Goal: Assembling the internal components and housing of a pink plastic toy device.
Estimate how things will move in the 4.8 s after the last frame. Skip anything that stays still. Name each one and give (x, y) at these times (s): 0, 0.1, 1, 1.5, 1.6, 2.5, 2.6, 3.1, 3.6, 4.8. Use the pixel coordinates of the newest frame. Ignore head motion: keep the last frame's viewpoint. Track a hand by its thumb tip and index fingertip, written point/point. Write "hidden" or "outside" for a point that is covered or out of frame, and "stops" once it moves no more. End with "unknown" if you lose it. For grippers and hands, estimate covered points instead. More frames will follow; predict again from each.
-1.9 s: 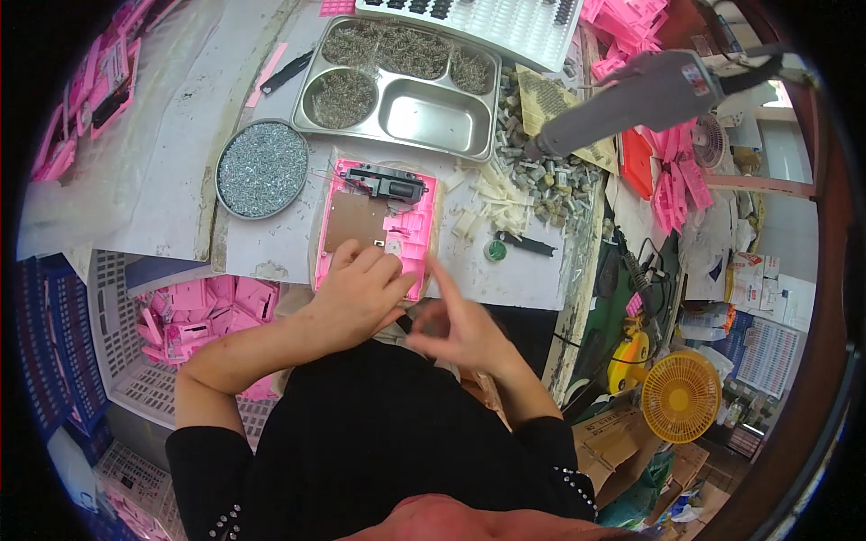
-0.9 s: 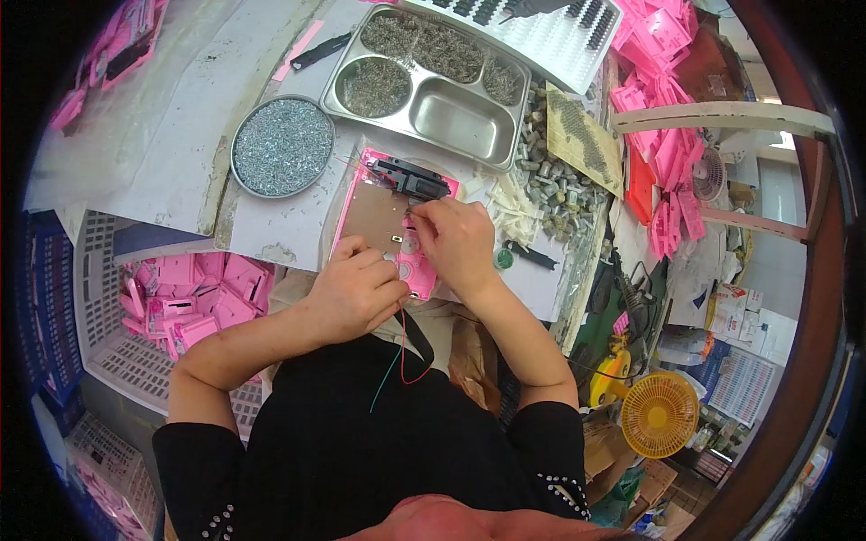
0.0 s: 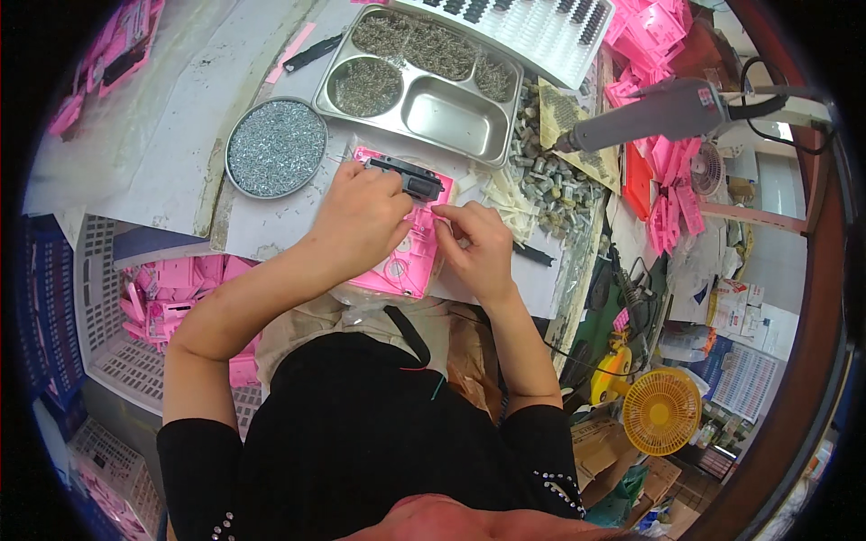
red and green wires: (410, 295) (408, 294) (404, 283) (396, 285) (394, 285) (414, 359) (414, 362) (375, 339) (324, 329) (350, 272)
left hand: (404, 224)/(401, 215) (402, 221)/(397, 216) (367, 233)/(369, 219) (351, 244)/(350, 242) (353, 246)/(352, 244) (412, 304)/(426, 290) (411, 309)/(423, 296) (359, 314)/(367, 311) (335, 329)/(332, 321) (334, 299)/(332, 287)
right hand: (438, 226)/(437, 214) (436, 231)/(436, 220) (412, 221)/(413, 218) (422, 244)/(415, 216) (422, 239)/(410, 213) (450, 228)/(433, 208) (474, 245)/(460, 225) (387, 300)/(383, 275) (340, 287)/(341, 264) (510, 12)/(513, 7)

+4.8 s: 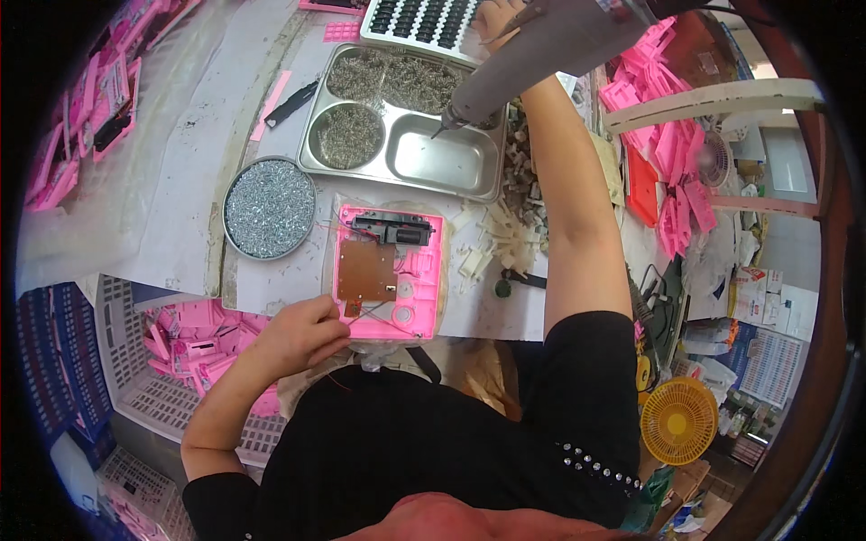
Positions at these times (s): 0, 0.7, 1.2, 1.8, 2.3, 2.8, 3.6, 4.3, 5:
white plastic lever: hidden hidden hidden (465, 271) (518, 266) (509, 275) (501, 273) (493, 271) (452, 288)
left hand: (345, 344)/(341, 334) (342, 341)/(342, 331) (342, 342)/(342, 331) (338, 346)/(341, 327) (406, 142)/(404, 135) (435, 134)/(447, 115) (415, 140)/(412, 131) (439, 152)/(436, 143) (414, 269)/(424, 270)
right hand: (492, 26)/(494, 21) (410, 322)/(414, 311) (409, 326)/(409, 315) (477, 276)/(467, 259) (520, 274)/(529, 266) (510, 282)/(518, 276) unknown

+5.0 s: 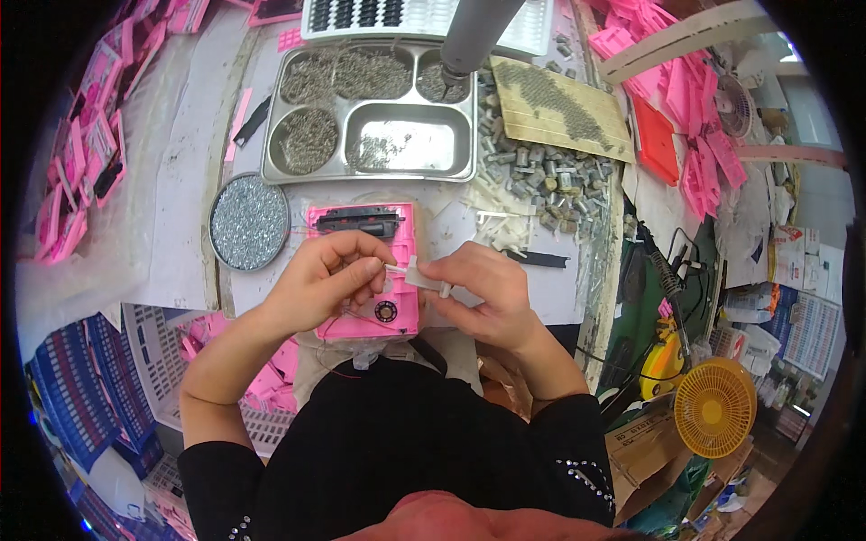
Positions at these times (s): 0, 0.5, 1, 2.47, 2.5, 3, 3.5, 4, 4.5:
white plastic lever: (419, 279) (395, 320) (410, 289) hidden hidden (393, 286) stops
small metal motor: hidden hidden hidden hidden hidden hidden (548, 179) (525, 219) (537, 247)
left hand: (376, 264)/(391, 263) (378, 321)/(388, 320) (353, 298)/(354, 287) (391, 284)/(390, 276) (390, 283)/(389, 275) (350, 320)/(361, 307) (337, 331)/(339, 320) (466, 168)/(460, 162) (508, 95)/(502, 89)
right hand: (429, 297)/(423, 268) (416, 338)/(399, 319) (430, 303)/(423, 283) (472, 289)/(471, 280) (473, 289)/(471, 281) (540, 173)/(540, 165) (535, 175)/(545, 177) (524, 229)/(532, 239) (548, 244)/(544, 247)

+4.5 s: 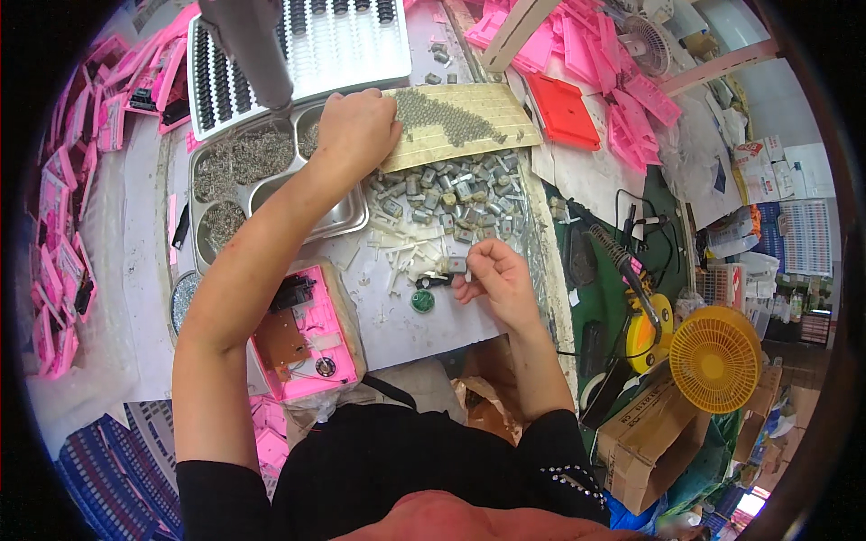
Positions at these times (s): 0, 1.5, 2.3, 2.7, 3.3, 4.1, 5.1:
small metal motor: (457, 265) (401, 343) (358, 368) (352, 388) (325, 368) (328, 309) (293, 314)
left hand: (392, 126)/(385, 122) (345, 381)/(337, 367) (345, 380)/(334, 371) (341, 390)/(328, 383) (317, 377)/(308, 369) (298, 348)/(291, 338) (277, 348)/(265, 344)
right hand: (467, 260)/(466, 262) (402, 362)/(397, 319) (364, 383)/(356, 343) (355, 397)/(343, 382) (347, 379)/(330, 367) (336, 318)/(328, 300) (300, 321)/(295, 312)

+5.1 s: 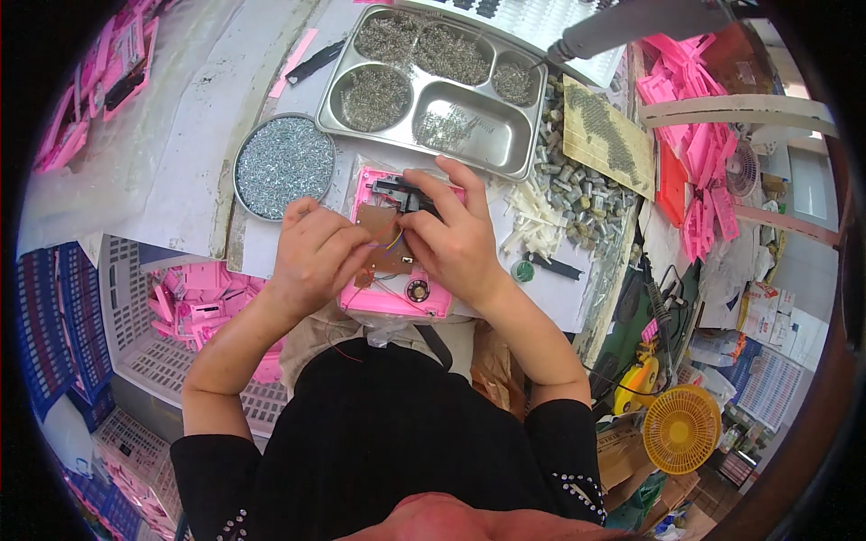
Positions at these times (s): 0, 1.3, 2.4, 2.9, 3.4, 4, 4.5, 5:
small metal motor: (409, 222) (412, 208) (440, 234) stops
black soldering iron: (651, 288) (651, 288) (651, 288) (651, 288) (651, 288) (651, 288) (648, 355) (613, 368)
left hand: (367, 247)/(364, 238) (394, 239)/(400, 227) (403, 231)/(417, 203) (433, 238)/(435, 234) (429, 229)/(427, 219) (428, 238)/(426, 230) (417, 236)/(414, 228) (424, 242)/(432, 233)
right hand: (410, 232)/(415, 222) (423, 213)/(426, 203) (446, 239)/(457, 235) (453, 239)/(463, 229) (447, 236)/(457, 228) (447, 255)/(455, 246) (647, 340)/(657, 338) (608, 355)/(615, 341)

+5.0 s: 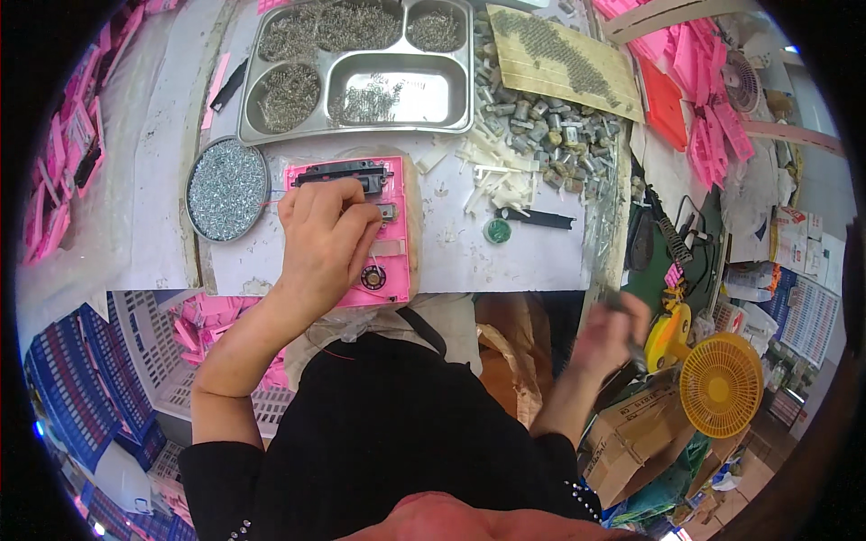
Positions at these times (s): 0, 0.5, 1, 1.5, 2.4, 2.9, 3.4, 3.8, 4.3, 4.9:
black soldering iron: (625, 329) (525, 257) (489, 270) (482, 266) (475, 274) (480, 269) (470, 275) (470, 275) (480, 272) (484, 269)
left hand: (370, 224)/(371, 213) (360, 260)/(370, 245) (375, 228)/(373, 215) stops
right hand: (619, 313)/(627, 296) (511, 264)/(527, 241) (463, 276)/(475, 258) (455, 274)/(466, 255) (454, 277)/(464, 263) (459, 272)/(469, 257) (447, 279)/(455, 263) (449, 280)/(458, 263) (457, 277)/(468, 261) (453, 276)/(464, 259)

